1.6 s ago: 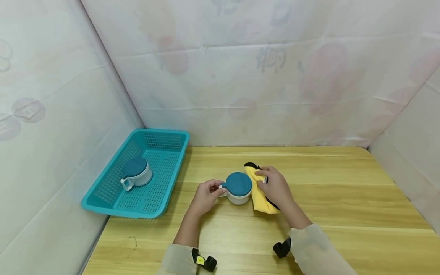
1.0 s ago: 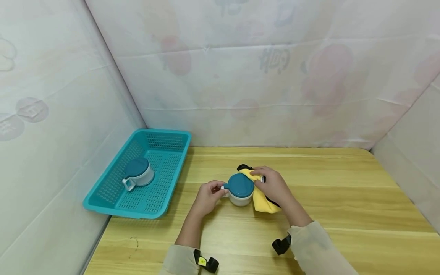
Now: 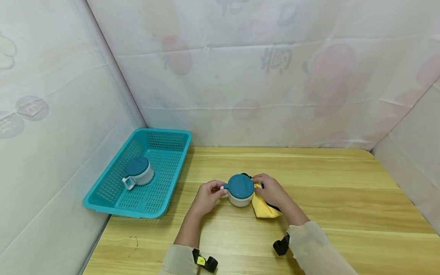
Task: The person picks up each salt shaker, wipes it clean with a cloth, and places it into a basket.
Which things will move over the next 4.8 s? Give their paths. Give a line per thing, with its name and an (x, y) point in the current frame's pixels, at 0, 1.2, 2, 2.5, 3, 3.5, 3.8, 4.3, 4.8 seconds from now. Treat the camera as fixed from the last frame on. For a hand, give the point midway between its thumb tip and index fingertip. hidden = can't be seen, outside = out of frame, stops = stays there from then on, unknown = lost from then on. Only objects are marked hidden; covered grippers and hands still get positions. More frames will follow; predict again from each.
yellow cloth with black edge: (262, 202) (243, 189) (266, 191) (259, 185) (258, 191) (259, 198) (260, 200) (255, 188) (259, 195)
right hand: (259, 186) (246, 178) (269, 178) (257, 174) (253, 179) (252, 184) (251, 186) (248, 178) (248, 183)

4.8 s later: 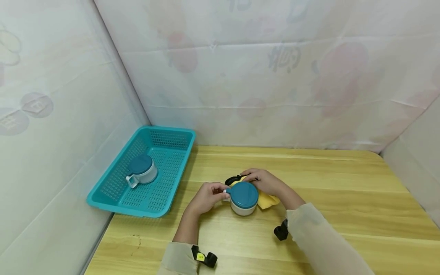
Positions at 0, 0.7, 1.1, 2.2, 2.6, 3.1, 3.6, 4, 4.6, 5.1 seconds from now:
white salt shaker with teal lid: (244, 198) (242, 191) (241, 190) (242, 190) (243, 189) (244, 187) (244, 187) (245, 185) stops
yellow cloth with black edge: (263, 196) (265, 184) (260, 192) (261, 203) (264, 200) (258, 200) (258, 205) (260, 199) (257, 199) (257, 203)
right hand: (252, 184) (270, 169) (263, 175) (263, 191) (270, 189) (267, 189) (265, 192) (271, 188) (269, 188) (268, 192)

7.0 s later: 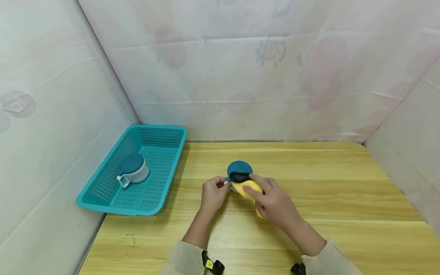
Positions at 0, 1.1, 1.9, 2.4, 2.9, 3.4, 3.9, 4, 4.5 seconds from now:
white salt shaker with teal lid: (239, 171) (239, 175) (241, 175) (240, 175) (240, 176) (241, 174) (241, 176) (241, 178) (240, 183)
yellow cloth with black edge: (248, 189) (246, 197) (249, 194) (249, 193) (252, 191) (246, 195) (250, 195) (252, 194) (257, 196)
right hand: (258, 192) (256, 204) (263, 182) (261, 182) (263, 181) (257, 187) (261, 184) (261, 184) (263, 186)

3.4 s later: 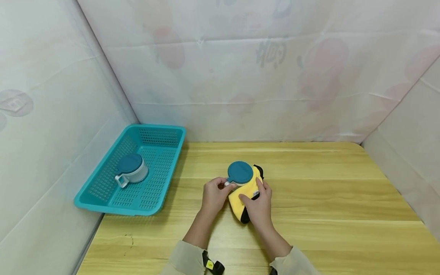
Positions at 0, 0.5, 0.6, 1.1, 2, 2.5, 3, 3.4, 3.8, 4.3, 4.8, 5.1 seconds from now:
white salt shaker with teal lid: (240, 174) (240, 176) (240, 177) (239, 183) stops
yellow cloth with black edge: (245, 195) (249, 194) (251, 194) (256, 196) (261, 186) (257, 191) (257, 195) (259, 190) (254, 176) (254, 183) (257, 189) (263, 174)
right hand: (256, 187) (260, 183) (260, 183) (262, 186) (268, 178) (261, 183) (260, 184) (265, 179) (261, 171) (258, 175) (262, 179) (268, 166)

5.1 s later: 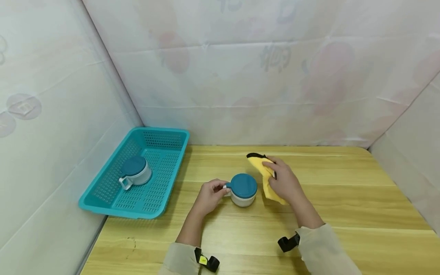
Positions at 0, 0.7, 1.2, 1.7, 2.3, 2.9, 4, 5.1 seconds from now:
yellow cloth with black edge: (267, 179) (242, 184) (242, 184) (255, 188) (251, 184) (260, 194) (255, 184) (265, 193)
right hand: (272, 171) (247, 179) (243, 181) (256, 177) (253, 176) (261, 184) (255, 173) (265, 181)

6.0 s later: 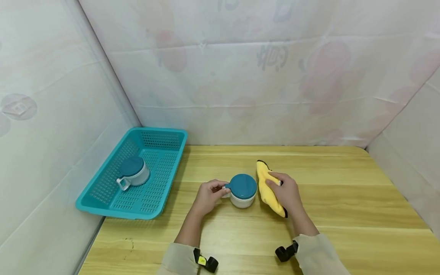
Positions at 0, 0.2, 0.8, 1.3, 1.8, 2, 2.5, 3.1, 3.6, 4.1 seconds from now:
yellow cloth with black edge: (269, 190) (267, 190) (261, 194) (260, 198) (263, 181) (255, 174) (248, 175) (244, 181) (245, 168) (242, 170)
right hand: (272, 178) (272, 177) (264, 191) (264, 196) (270, 184) (266, 180) (260, 180) (256, 191) (258, 176) (253, 173)

